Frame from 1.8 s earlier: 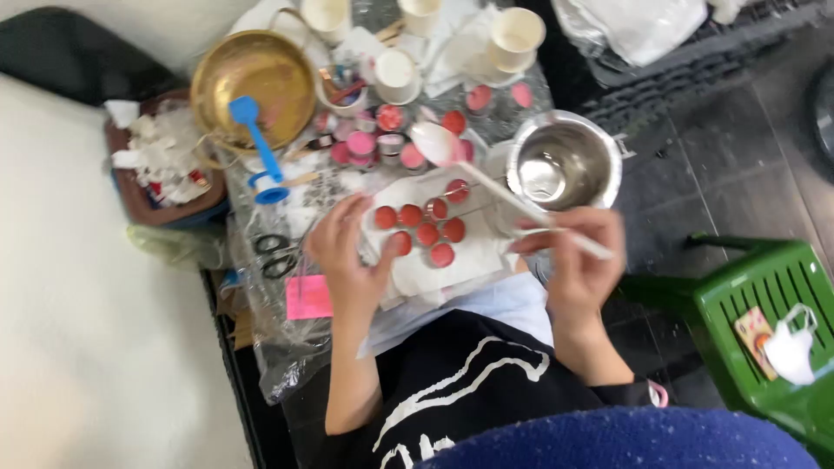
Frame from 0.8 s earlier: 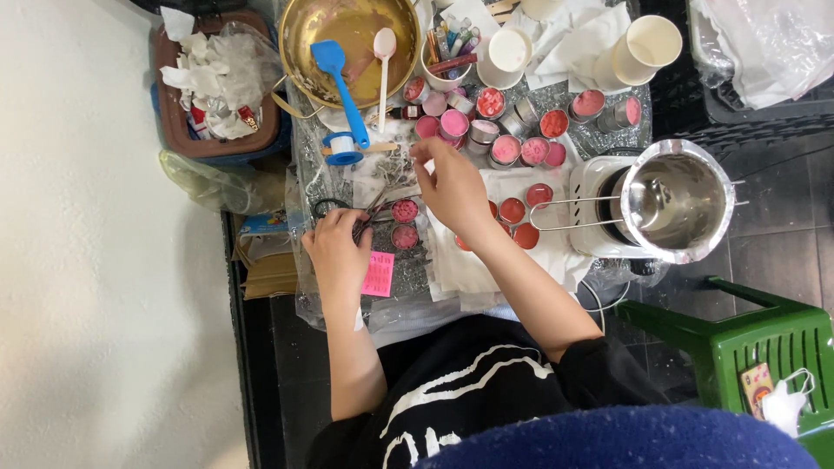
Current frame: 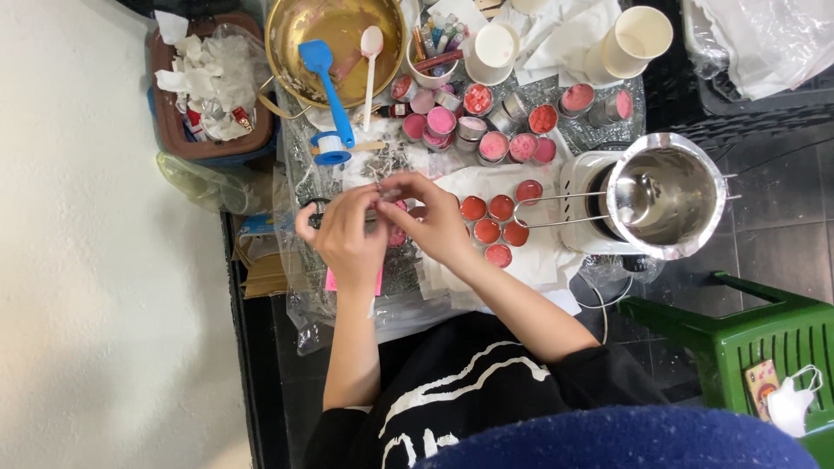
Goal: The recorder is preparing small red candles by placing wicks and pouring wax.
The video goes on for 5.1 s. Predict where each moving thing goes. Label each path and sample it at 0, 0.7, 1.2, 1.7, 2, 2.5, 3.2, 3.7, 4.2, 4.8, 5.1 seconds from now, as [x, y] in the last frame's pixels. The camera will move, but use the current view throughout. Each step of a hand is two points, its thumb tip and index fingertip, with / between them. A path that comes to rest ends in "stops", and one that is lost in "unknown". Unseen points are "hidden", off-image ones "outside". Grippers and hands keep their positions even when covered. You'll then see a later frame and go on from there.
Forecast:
metal tweezers: [379, 203] [658, 215] [694, 209] [708, 180] [818, 205] [716, 241] [688, 247] [720, 228] [712, 209] [680, 224] [710, 235]
left hand: [379, 201]/[372, 199] [647, 228]/[650, 217] [647, 199]/[652, 190] [671, 209]/[676, 196] [639, 234]/[637, 178] [581, 234]/[578, 199] [581, 233]/[578, 198] [580, 230]/[578, 197] [581, 230]/[577, 197] [588, 231]/[582, 200] [592, 231]/[580, 198]
right hand: [384, 207]/[384, 185] [673, 218]/[672, 206] [693, 211]/[707, 203] [686, 206]/[684, 188] [806, 208]/[805, 208] [719, 251]/[726, 244] [689, 261]/[701, 261] [723, 237]/[729, 234] [724, 218]/[727, 217] [692, 233]/[687, 228] [723, 250]/[729, 241]

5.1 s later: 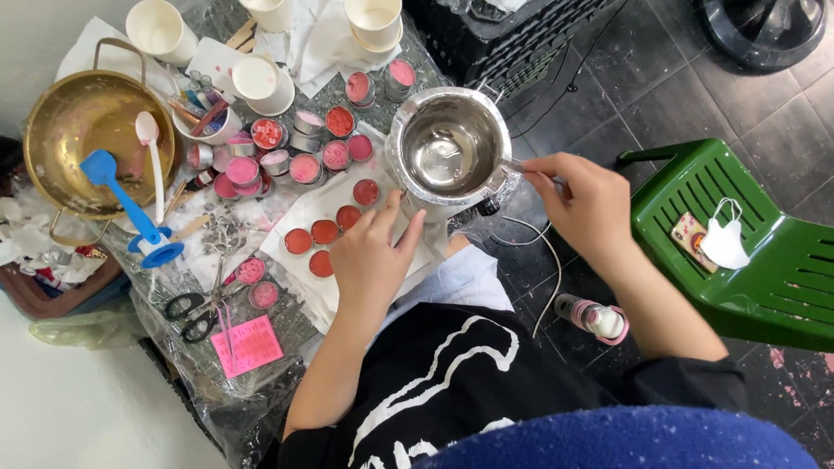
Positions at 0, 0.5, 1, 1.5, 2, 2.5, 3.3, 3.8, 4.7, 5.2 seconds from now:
metal tweezers: [513, 167] [501, 173] [501, 175] [491, 177] [485, 150] [481, 155] [476, 163] [479, 144] [498, 122] [502, 127]
left hand: [422, 215]/[397, 191] [420, 216]/[397, 191] [421, 216]/[397, 191] [422, 216]/[398, 193] [425, 219]/[399, 194] [425, 218]/[401, 192] [428, 219]/[401, 194] [423, 219]/[399, 192] [396, 172]/[383, 137] [381, 161]/[374, 113]
right hand: [531, 174]/[530, 165] [516, 181]/[516, 180] [517, 186]/[517, 184] [497, 188]/[503, 177] [475, 164]/[498, 153] [525, 130]/[527, 140] [472, 168]/[486, 158] [483, 156]/[498, 141] [515, 124]/[515, 116] [522, 129]/[519, 122]

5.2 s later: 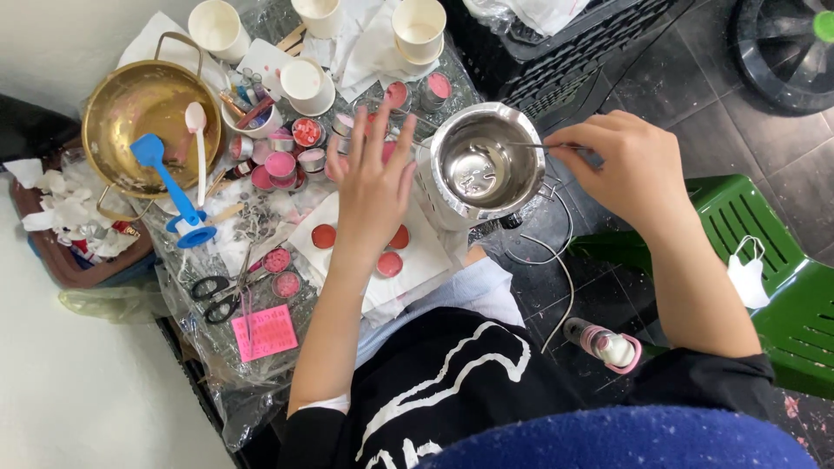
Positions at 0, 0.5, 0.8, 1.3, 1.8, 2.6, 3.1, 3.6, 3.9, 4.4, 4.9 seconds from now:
metal tweezers: [537, 145] [542, 150] [527, 142] [522, 143] [499, 138] [507, 132] [503, 129] [329, 287] [293, 279] [239, 268] [243, 267]
left hand: [414, 165]/[414, 119] [339, 273]/[325, 251] [329, 298]/[317, 282] [359, 299]/[352, 295] [368, 300]/[360, 302] [311, 283]/[269, 272] [304, 282]/[264, 271] [323, 293]/[319, 285] [281, 304]/[282, 305] [245, 276]/[237, 280] [258, 283]/[245, 280]
right hand: [556, 148]/[554, 141] [558, 160]/[568, 160] [540, 156]/[549, 156] [548, 159]/[546, 155] [529, 154]/[524, 154] [533, 147]/[534, 127] [535, 146]/[537, 139] [345, 284]/[350, 272] [314, 312]/[308, 296] [406, 251]/[382, 237] [399, 248]/[389, 230]

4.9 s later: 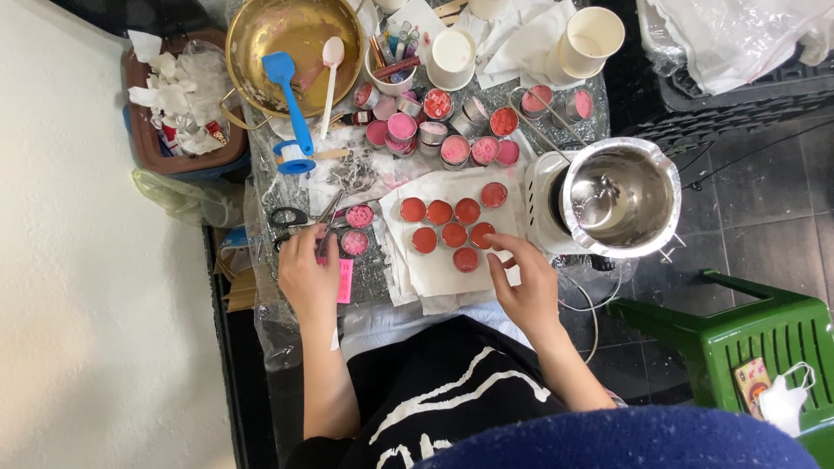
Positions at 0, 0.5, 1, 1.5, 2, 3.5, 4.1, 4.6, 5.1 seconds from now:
left hand: [332, 236]/[322, 229] [329, 247]/[326, 240] [318, 253]/[311, 252] [341, 252]/[335, 250] [381, 259]/[378, 253] [369, 257]/[368, 248] [365, 258]/[361, 245] [349, 248]/[346, 234] [372, 226]/[370, 205]
right hand: [489, 256]/[490, 235] [491, 250]/[482, 232] [511, 246]/[500, 223] [509, 249]/[496, 225] [498, 251]/[496, 241] [483, 243]/[469, 227] [453, 245]/[456, 235] [428, 219]/[414, 203] [396, 188]/[407, 185]

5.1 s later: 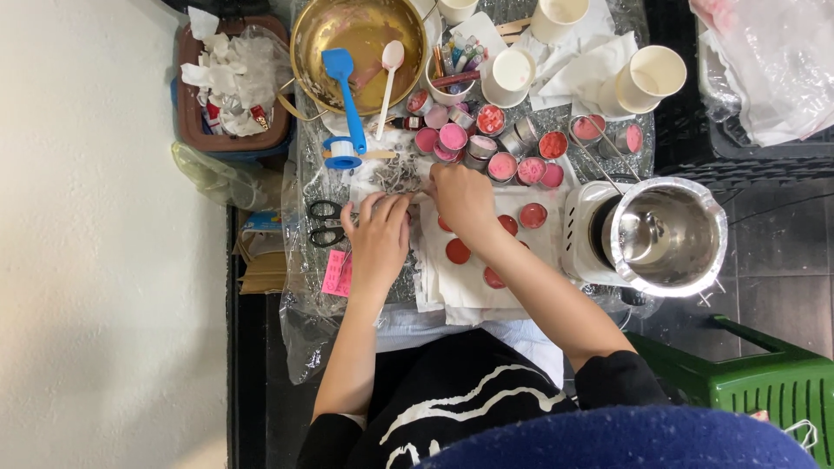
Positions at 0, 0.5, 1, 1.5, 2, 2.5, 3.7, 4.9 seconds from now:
left hand: [404, 220]/[405, 199] [400, 216]/[399, 206] [408, 232]/[393, 211] [376, 214]/[376, 211] [380, 213]/[378, 207] [391, 203]/[386, 194] [392, 199]/[389, 182] [419, 219]/[417, 217]
right hand: [430, 187]/[442, 185] [426, 187]/[433, 183] [422, 186]/[424, 184] [425, 183]/[418, 182] [422, 181]/[415, 181] [410, 166]/[409, 165] [410, 186]/[411, 185] [459, 218]/[467, 212]

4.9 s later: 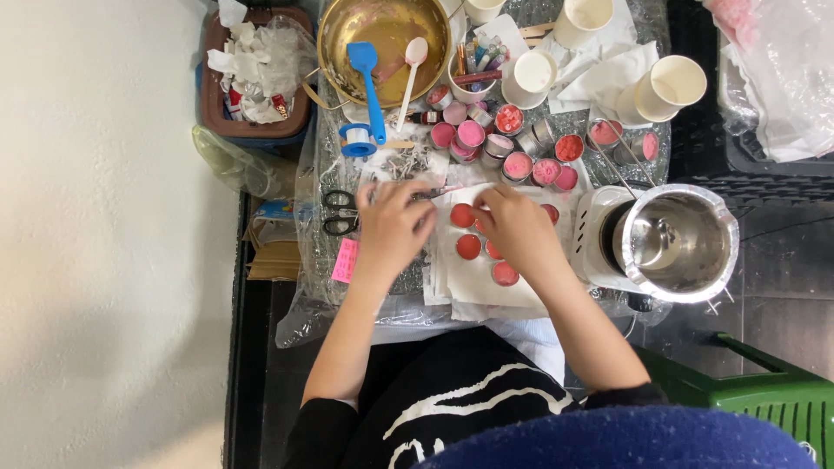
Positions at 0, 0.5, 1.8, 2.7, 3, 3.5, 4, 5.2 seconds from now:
left hand: [432, 213]/[430, 211] [497, 250]/[491, 243] [414, 197]/[416, 187] [379, 196]/[378, 187] [372, 198]/[368, 187] [371, 199]/[361, 187] [375, 190]/[373, 178] [387, 189]/[387, 184]
right hand: [472, 215]/[481, 210] [515, 246]/[511, 237] [446, 175]/[447, 172] [423, 172]/[426, 170] [419, 187]/[420, 184] [420, 190]/[421, 186] [420, 193]/[421, 190] [432, 182]/[431, 171]

